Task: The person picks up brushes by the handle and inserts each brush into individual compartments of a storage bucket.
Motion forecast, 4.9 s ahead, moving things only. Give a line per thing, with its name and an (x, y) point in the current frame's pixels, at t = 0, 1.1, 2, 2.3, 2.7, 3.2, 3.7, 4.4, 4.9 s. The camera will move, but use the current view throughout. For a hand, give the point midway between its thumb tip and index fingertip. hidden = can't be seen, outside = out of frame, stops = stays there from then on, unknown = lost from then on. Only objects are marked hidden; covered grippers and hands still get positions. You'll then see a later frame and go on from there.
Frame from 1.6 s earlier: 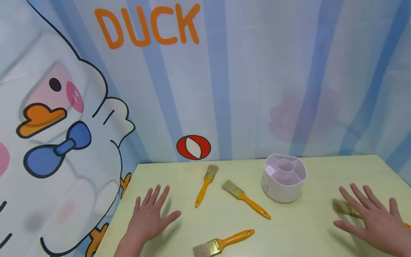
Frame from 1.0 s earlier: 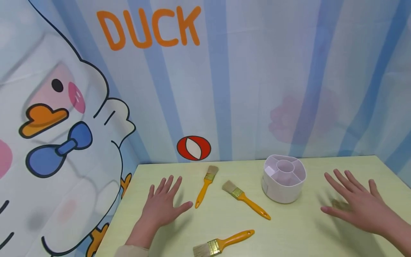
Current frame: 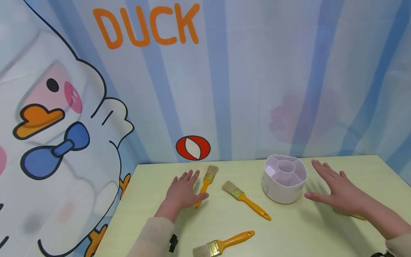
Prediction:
small paintbrush with orange handle: (206, 184) (207, 184) (210, 182) (210, 182) (210, 182) (211, 182) (211, 182) (212, 176) (222, 165)
left hand: (203, 179) (205, 183) (206, 181) (207, 181) (206, 180) (207, 179) (207, 179) (209, 173) (218, 162)
right hand: (300, 172) (294, 171) (290, 169) stops

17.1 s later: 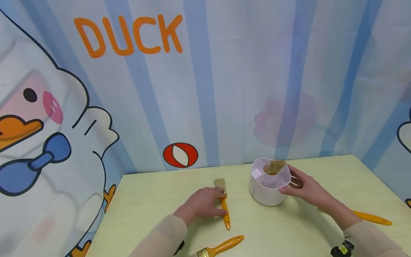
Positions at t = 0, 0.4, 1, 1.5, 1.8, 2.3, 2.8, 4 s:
paintbrush with orange handle: (223, 202) (223, 201) (221, 199) (219, 198) (219, 197) (219, 196) (220, 194) (249, 157)
left hand: (225, 199) (224, 194) (220, 195) (217, 191) (218, 190) (218, 191) (218, 189) (244, 153)

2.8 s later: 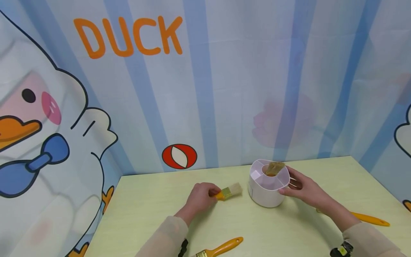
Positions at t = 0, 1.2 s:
paintbrush with orange handle: (219, 196) (248, 158)
left hand: (217, 190) (243, 155)

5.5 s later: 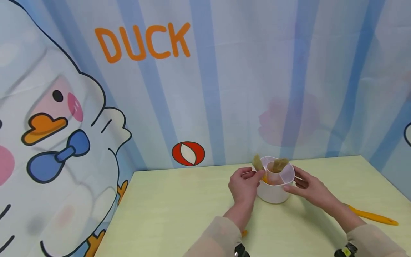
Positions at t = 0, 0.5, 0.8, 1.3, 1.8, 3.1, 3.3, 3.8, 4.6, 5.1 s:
paintbrush with orange handle: (264, 176) (254, 171) stops
left hand: (253, 166) (240, 166) (236, 166) (229, 170) (229, 174) (230, 194) (228, 193) (225, 193) (222, 196) (221, 202)

